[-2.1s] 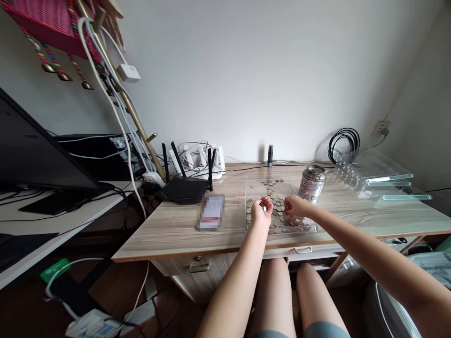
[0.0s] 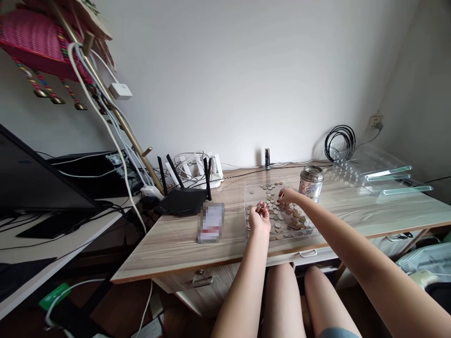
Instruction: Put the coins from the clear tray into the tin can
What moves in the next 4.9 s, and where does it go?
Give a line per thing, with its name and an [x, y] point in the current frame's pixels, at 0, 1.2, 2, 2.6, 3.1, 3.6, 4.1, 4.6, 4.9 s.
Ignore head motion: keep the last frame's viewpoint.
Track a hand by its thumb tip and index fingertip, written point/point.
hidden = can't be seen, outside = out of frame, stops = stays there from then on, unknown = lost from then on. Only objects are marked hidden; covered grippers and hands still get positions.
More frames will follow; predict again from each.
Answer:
handful of coins: [261, 208] [263, 210] [267, 206] [266, 186] [266, 188] [267, 190] stops
left hand: [259, 207]/[260, 203] [261, 207]/[261, 205] [267, 202]/[270, 201] [268, 177]/[270, 184] [267, 182]/[268, 186] [271, 185]/[271, 189] [273, 183]/[274, 185] [268, 187]/[270, 185] [272, 185]/[272, 186]
right hand: [278, 204]/[279, 199] [286, 207]/[283, 202] [281, 199]/[282, 197] [269, 177]/[271, 185] [279, 174]/[274, 173] [309, 162]/[309, 162] [278, 179]/[273, 180] [312, 169]/[311, 169] [291, 169]/[288, 168]

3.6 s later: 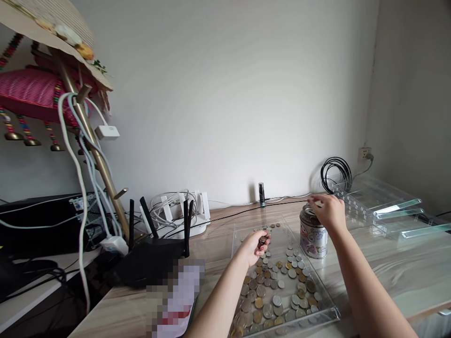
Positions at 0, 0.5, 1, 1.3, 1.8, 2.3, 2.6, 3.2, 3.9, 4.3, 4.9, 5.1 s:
left hand: [269, 233]/[268, 238] [270, 232]/[272, 233] [265, 236]/[267, 232] [269, 233]/[269, 235] [265, 236]/[269, 236] [268, 241]/[268, 229] [270, 240]/[271, 232] [267, 238]/[270, 233] stops
right hand: [311, 202]/[310, 201] [275, 226]/[270, 227] [315, 209]/[314, 208] [290, 212]/[287, 210] [308, 203]/[306, 203] [293, 212]/[289, 211] [275, 230]/[270, 230] [308, 203]/[306, 202] [309, 204]/[309, 203] [311, 209]/[310, 206] [317, 214]/[317, 212] [303, 207]/[301, 208]

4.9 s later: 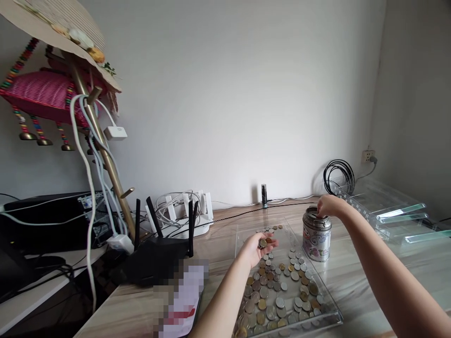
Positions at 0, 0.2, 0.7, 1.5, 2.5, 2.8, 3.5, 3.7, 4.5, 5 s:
right hand: [321, 216]/[320, 214] [307, 209]/[305, 211] [293, 214]/[291, 215] [280, 234]/[276, 232] [297, 217]/[294, 215] [279, 235]/[277, 235] [305, 211]/[303, 208] [275, 238]/[274, 236] [316, 209]/[318, 209] [267, 251]/[270, 252]

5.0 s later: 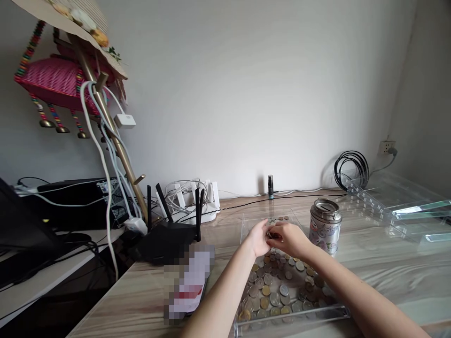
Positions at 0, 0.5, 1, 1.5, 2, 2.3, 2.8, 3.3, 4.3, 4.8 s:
small metal coin: hidden hidden hidden hidden hidden hidden hidden hidden [273, 233] [326, 201]
right hand: [272, 240]/[274, 241] [277, 231]/[278, 234] [324, 201]/[328, 203] [321, 197]/[321, 195] [283, 234]/[283, 236] [310, 203]/[308, 204] [325, 201]/[325, 202] [284, 225]/[281, 228] [276, 237]/[273, 238] [328, 202]/[329, 203]

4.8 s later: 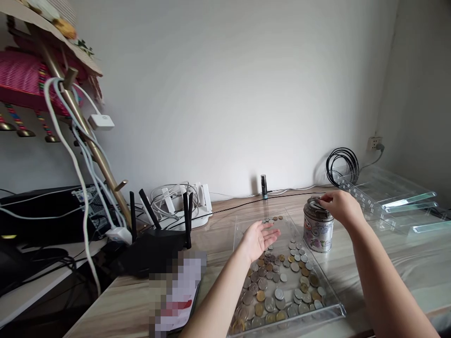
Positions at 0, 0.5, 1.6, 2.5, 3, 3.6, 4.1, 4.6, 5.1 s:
left hand: [263, 221]/[273, 225] [266, 225]/[271, 225] [267, 225]/[271, 225] [260, 223]/[264, 221] [253, 227]/[257, 224] [274, 288]/[272, 273] [287, 291]/[286, 301] [287, 289]/[287, 294] [287, 295]/[288, 303]

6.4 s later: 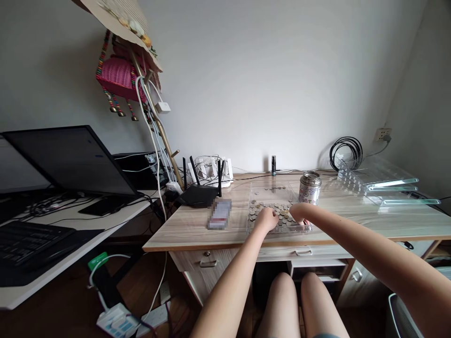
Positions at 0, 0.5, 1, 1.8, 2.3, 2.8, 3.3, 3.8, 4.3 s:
handful of coins: [275, 213] [275, 214] [269, 212] [260, 209] [262, 207] hidden hidden hidden [256, 209]
right hand: [305, 231]/[303, 227] [300, 229]/[298, 224] [297, 221]/[296, 219] [277, 205]/[279, 204] [282, 216]/[282, 212] [273, 216]/[269, 212] [271, 221]/[267, 216] [271, 220]/[268, 217] [259, 200]/[258, 199]

